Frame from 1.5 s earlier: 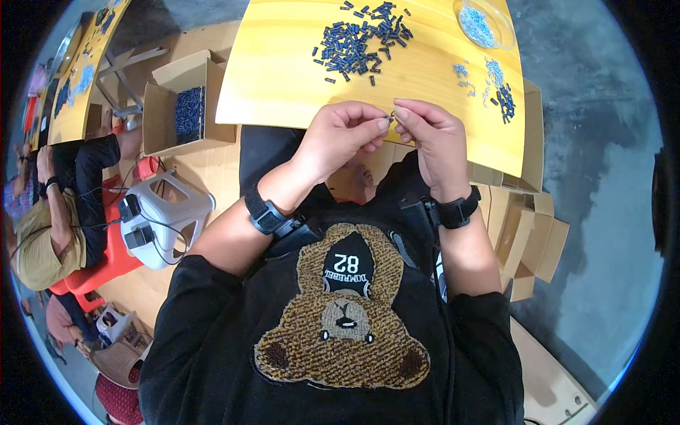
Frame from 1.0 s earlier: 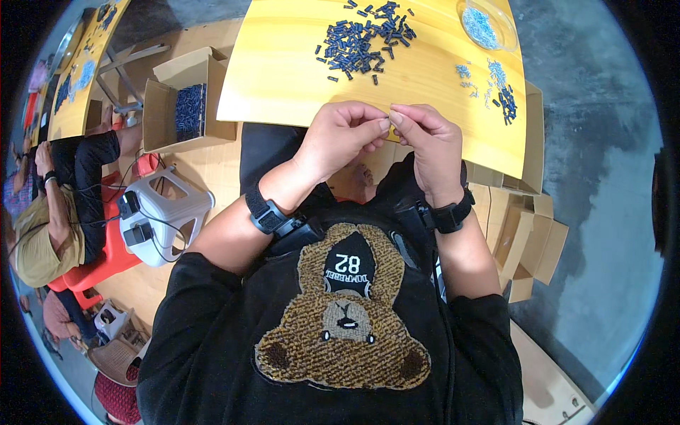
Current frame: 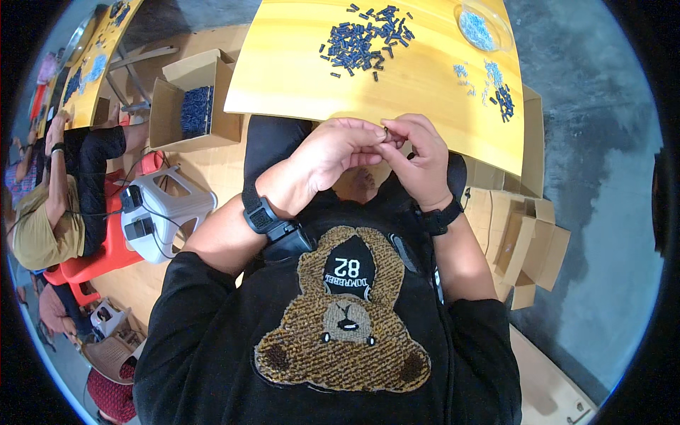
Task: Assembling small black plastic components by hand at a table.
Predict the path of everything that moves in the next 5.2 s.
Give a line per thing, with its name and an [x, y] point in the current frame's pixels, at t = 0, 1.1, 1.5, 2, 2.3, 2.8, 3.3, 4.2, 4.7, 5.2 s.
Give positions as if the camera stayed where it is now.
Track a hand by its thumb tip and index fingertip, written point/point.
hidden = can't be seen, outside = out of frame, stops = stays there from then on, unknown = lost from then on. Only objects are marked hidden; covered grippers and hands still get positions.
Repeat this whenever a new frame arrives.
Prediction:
small black plastic housing: [386, 134] [381, 158] [381, 143] [382, 141] [382, 140] [384, 137] [383, 138] hidden hidden hidden
left hand: [380, 130]/[389, 135] [377, 153]/[383, 158] [373, 138]/[381, 139] [375, 135]/[381, 140] [375, 135]/[383, 139] [380, 136]/[389, 140] [379, 136]/[386, 138] [157, 111]/[167, 113] [291, 60]/[301, 54] [333, 86]/[339, 81]
right hand: [384, 145]/[387, 124] [381, 170]/[381, 151] [382, 151]/[391, 146] [382, 149]/[395, 150] [382, 150]/[393, 149] [384, 147]/[397, 140] [383, 147]/[389, 132] [407, 127]/[408, 123] [403, 128]/[404, 126] [399, 130]/[399, 128]

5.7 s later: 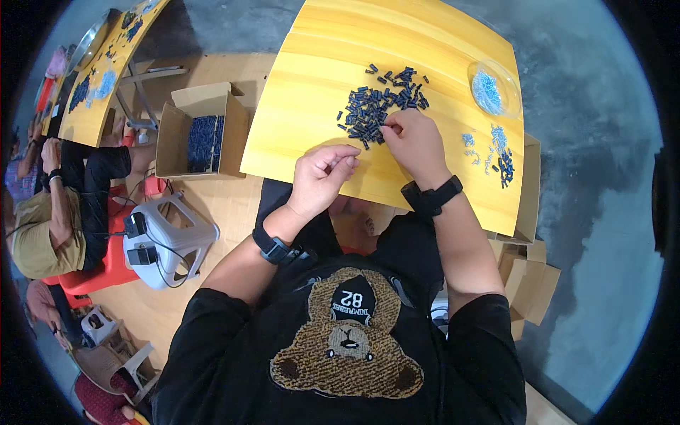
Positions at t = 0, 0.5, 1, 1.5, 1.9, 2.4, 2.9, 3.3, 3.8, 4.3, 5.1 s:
small black plastic housing: hidden hidden hidden hidden [388, 127] [377, 178] [378, 184] [378, 175] [377, 169] [386, 174] [385, 175]
small black plastic piece: hidden hidden hidden hidden hidden [407, 157] [407, 157] [409, 170] [401, 145] stops
left hand: [351, 161]/[357, 153] [351, 160]/[358, 152] [350, 160]/[356, 153] [351, 160]/[356, 153] [352, 160]/[357, 153] [369, 175]/[373, 171] [374, 186]/[379, 183] [374, 178]/[380, 173] [371, 173]/[378, 168] [381, 175]/[386, 171] [379, 167]/[385, 169]
right hand: [387, 129]/[390, 128] [387, 126]/[393, 127] [390, 126]/[394, 126] [389, 132]/[395, 134] [391, 131]/[395, 130] [384, 185]/[387, 177] [389, 191]/[390, 187] [417, 176]/[417, 170] [408, 150]/[410, 142] [391, 192]/[394, 173] [392, 185]/[395, 176]

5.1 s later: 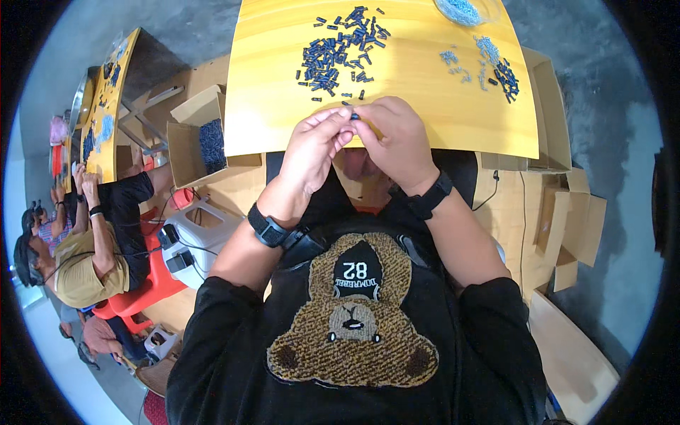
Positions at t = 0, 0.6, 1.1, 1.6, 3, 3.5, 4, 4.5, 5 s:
small black plastic housing: [354, 116] [354, 117] [358, 122] [356, 118] [361, 119] [365, 123] [366, 127] [357, 134] [334, 121]
tiny light blue part: hidden hidden hidden hidden [396, 109] [370, 122] [366, 124] [351, 123] [337, 121]
left hand: [346, 111]/[355, 110] [357, 125]/[360, 109] [360, 131]/[362, 119] [350, 119]/[359, 118] [357, 124]/[365, 119] [360, 130]/[367, 124] [363, 134]/[370, 130] [352, 137]/[358, 135] [329, 124]/[337, 124]
right hand: [363, 124]/[363, 114] [367, 131]/[370, 124] [371, 137]/[369, 123] [408, 119]/[409, 110] [397, 111]/[399, 109] [377, 119]/[373, 113] [370, 123]/[369, 121] [359, 156]/[351, 127] [359, 105]/[360, 101]

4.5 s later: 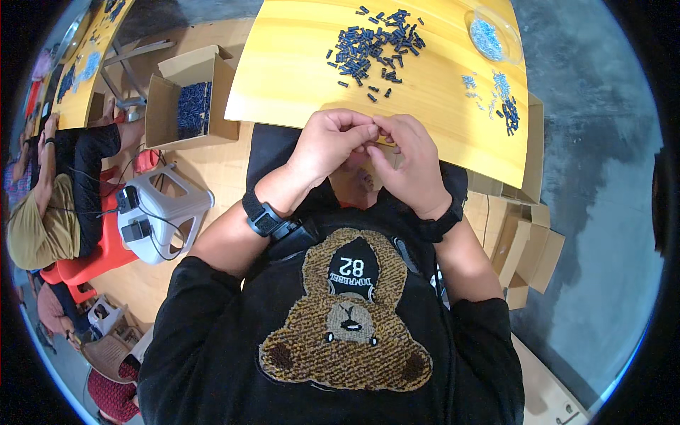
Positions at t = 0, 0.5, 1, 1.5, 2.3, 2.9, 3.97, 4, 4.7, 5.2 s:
small black plastic housing: [378, 129] [358, 109] [354, 104] [363, 105] [367, 107] [383, 123] [385, 145] [385, 145] [384, 143] [380, 141]
small black plastic insert: [372, 98] [372, 98] [369, 98] [371, 116] [373, 118] [389, 120] [391, 139] [391, 139] [388, 140] [382, 137]
tiny light blue part: [377, 116] [361, 110] [358, 105] [366, 105] [371, 106] hidden hidden hidden hidden hidden
left hand: [371, 129]/[375, 129] [354, 111]/[359, 113] [349, 108]/[357, 107] [361, 109]/[365, 106] [367, 115]/[370, 107] [378, 129]/[382, 127] [376, 144]/[383, 145] [376, 143]/[383, 145] [375, 140]/[381, 144] [372, 140]/[378, 143]
right hand: [377, 150]/[379, 121] [385, 101]/[386, 98] [375, 100]/[379, 100] [379, 121]/[381, 116] [377, 124]/[375, 123] [397, 123]/[395, 117] [398, 144]/[392, 133] [398, 145]/[392, 134] [395, 144]/[390, 134] [390, 139]/[385, 129]

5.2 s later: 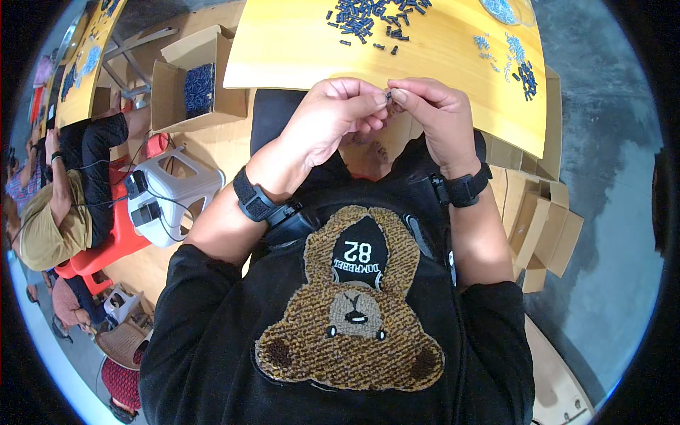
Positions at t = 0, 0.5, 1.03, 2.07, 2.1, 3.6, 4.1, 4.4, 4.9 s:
small black plastic housing: [388, 99] [386, 99] [387, 120] [396, 113] [397, 113] [400, 113] hidden hidden hidden
small black plastic insert: [390, 93] [388, 94] [388, 115] [398, 111] [398, 111] hidden hidden hidden hidden
left hand: [379, 97]/[386, 101] [381, 102]/[390, 106] [382, 120]/[391, 124] [390, 106]/[401, 106] [390, 105]/[401, 105] [391, 110]/[403, 112] [269, 116]/[280, 118] [157, 87]/[171, 81] [341, 52]/[352, 48]
right hand: [398, 95]/[393, 86] [398, 96]/[393, 88] [388, 135]/[386, 112] [399, 124]/[411, 121] [399, 123]/[412, 122] [403, 124]/[409, 101] [421, 118]/[424, 100] [418, 113]/[422, 96] [413, 120]/[416, 97]

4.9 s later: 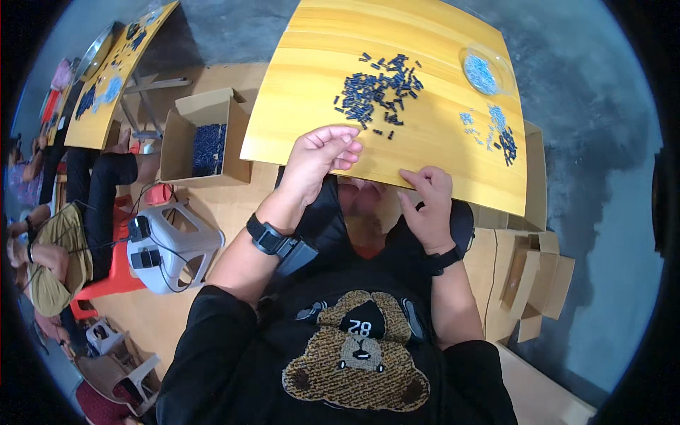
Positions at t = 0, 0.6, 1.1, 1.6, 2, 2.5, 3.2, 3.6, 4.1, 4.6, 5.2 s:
small black plastic housing: hidden hidden hidden [413, 96] [395, 134] [374, 169] [382, 178] [390, 190] [397, 205] [406, 212] [397, 208]
left hand: [346, 136]/[355, 132] [347, 141]/[353, 135] [348, 144]/[355, 137] [348, 146]/[355, 140] [357, 151]/[363, 146] [366, 166]/[376, 158] [385, 185]/[388, 158] [392, 197]/[395, 171] [376, 181]/[389, 183] [399, 218]/[403, 210] [390, 206]/[396, 203]
right hand: [405, 196]/[409, 176] [410, 142]/[410, 138] [418, 129]/[419, 128] [417, 99]/[421, 96] [403, 140]/[405, 139] [382, 175]/[384, 167] [387, 191]/[389, 180] [394, 202]/[394, 187] [396, 217]/[402, 200] [405, 225]/[413, 212] [396, 225]/[404, 209]

